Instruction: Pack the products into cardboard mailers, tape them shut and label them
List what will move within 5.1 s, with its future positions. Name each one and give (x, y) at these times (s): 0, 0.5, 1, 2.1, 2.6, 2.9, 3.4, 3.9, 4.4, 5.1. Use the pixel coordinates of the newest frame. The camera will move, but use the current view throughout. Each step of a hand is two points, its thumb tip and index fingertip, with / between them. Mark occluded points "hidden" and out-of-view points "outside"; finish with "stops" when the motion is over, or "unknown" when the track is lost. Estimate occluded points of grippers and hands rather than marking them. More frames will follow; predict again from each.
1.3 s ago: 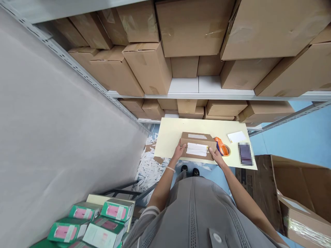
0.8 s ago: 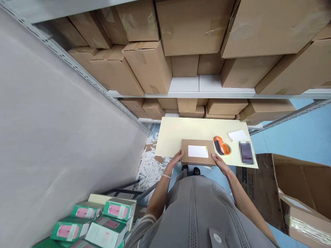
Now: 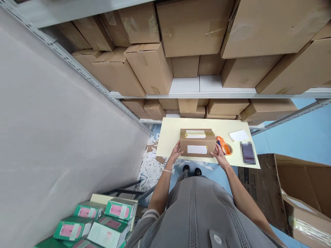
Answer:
white shipping label: (238, 136) (238, 136) (238, 136) (238, 136) (238, 136) (239, 133) (238, 133) (245, 128) (243, 130) (220, 116)
strip of white labels: (239, 136) (239, 136) (239, 136) (239, 136) (239, 136) (239, 133) (239, 133) (246, 128) (260, 130) (238, 136)
left hand: (185, 150)/(181, 139) (179, 138)/(180, 138) (184, 141)/(182, 136) (185, 139)/(180, 134) (200, 137)/(200, 129) (227, 139)/(230, 135) (229, 141)/(233, 139) (237, 131)/(240, 123) (237, 129)/(236, 130) (215, 122)/(219, 124)
right hand: (211, 153)/(213, 142) (219, 141)/(213, 139) (214, 142)/(213, 140) (210, 143)/(213, 136) (235, 141)/(239, 138) (232, 139)/(237, 134) (235, 140)/(233, 141) (250, 127)/(248, 131) (262, 131)/(264, 132) (224, 129)/(217, 119)

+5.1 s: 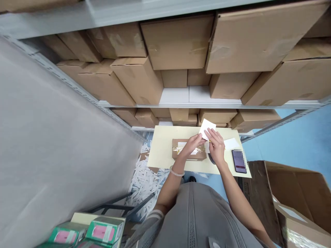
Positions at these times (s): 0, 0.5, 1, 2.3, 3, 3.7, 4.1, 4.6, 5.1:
white shipping label: (207, 129) (187, 132) (185, 139) (181, 143) (188, 142) (175, 150) (172, 146) (169, 146) (186, 144)
label backing paper: hidden hidden hidden hidden hidden (159, 151) (132, 154) hidden hidden
left hand: (202, 135)/(207, 137) (178, 145)/(176, 145) (182, 148)/(183, 148) (184, 149)/(185, 151) (146, 151)/(146, 152) (157, 152)/(157, 152) (128, 158)/(129, 157) (153, 142)/(163, 137) (178, 144)/(174, 135)
right hand: (211, 141)/(204, 131) (183, 146)/(179, 138) (187, 148)/(182, 142) (193, 148)/(192, 147) (197, 140)/(197, 139) (186, 144)/(187, 144) (186, 143)/(187, 143) (183, 153)/(182, 146) (197, 148)/(198, 140)

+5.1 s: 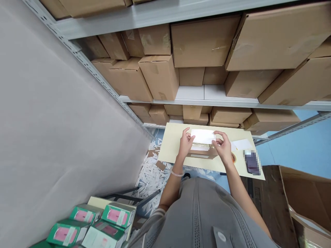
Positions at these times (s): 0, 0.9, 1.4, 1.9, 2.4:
white shipping label: (203, 136) (199, 145) stops
left hand: (194, 136)/(190, 128) (192, 144)/(191, 140) (199, 146)/(199, 138) (199, 147)/(197, 138) (199, 144)/(195, 135)
right hand: (213, 141)/(215, 134) (206, 144)/(205, 141) (201, 144)/(200, 138) (201, 148)/(204, 141) (202, 144)/(206, 137)

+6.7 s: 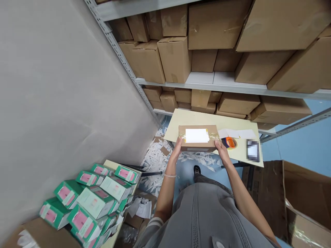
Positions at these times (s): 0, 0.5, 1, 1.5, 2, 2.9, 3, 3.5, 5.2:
small taped cardboard mailer: (198, 138) (196, 130) (195, 132) (195, 132) (195, 132) (195, 132) (195, 132) (195, 132) outside
white shipping label: (197, 136) (195, 129) (194, 131) (194, 131) (194, 131) (194, 131) (194, 131) (194, 131) outside
right hand: (216, 141)/(214, 137) (209, 134)/(207, 134) (207, 136)/(207, 134) (206, 135)/(206, 132) (207, 134)/(207, 132) (206, 130)/(209, 131) (206, 130)/(208, 130) (208, 135)/(207, 135) outside

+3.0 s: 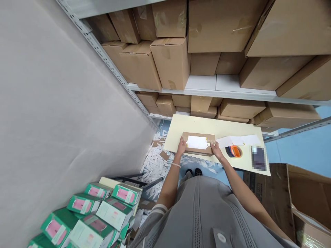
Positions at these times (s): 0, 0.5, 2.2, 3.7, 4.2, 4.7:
small taped cardboard mailer: (199, 143) (199, 143) outside hidden hidden hidden
white shipping label: (197, 142) (197, 142) outside hidden hidden hidden
left hand: (185, 138)/(182, 136) (183, 143)/(183, 141) outside outside outside unknown
right hand: (211, 142)/(212, 140) (214, 148)/(211, 145) outside outside outside outside

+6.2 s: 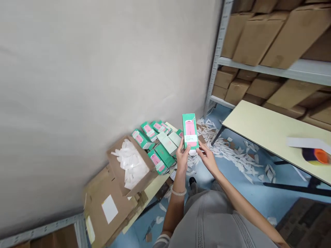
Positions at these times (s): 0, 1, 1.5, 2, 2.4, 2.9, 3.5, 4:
green and pink product box: (190, 131) (286, 125) (285, 121) (286, 119) (297, 115) (283, 119) (286, 115) (291, 115)
left hand: (190, 145)/(183, 137) (282, 136)/(267, 129) (284, 126)/(272, 125) (288, 119)/(279, 123) (288, 126)/(281, 116) (278, 126)/(274, 119) (292, 116)/(288, 108) (290, 114)/(291, 112)
right hand: (197, 149)/(196, 139) (288, 142)/(282, 137) (284, 132)/(278, 131) (288, 125)/(282, 128) (292, 122)/(288, 121) (279, 125)/(282, 121) (277, 128)/(279, 124) outside

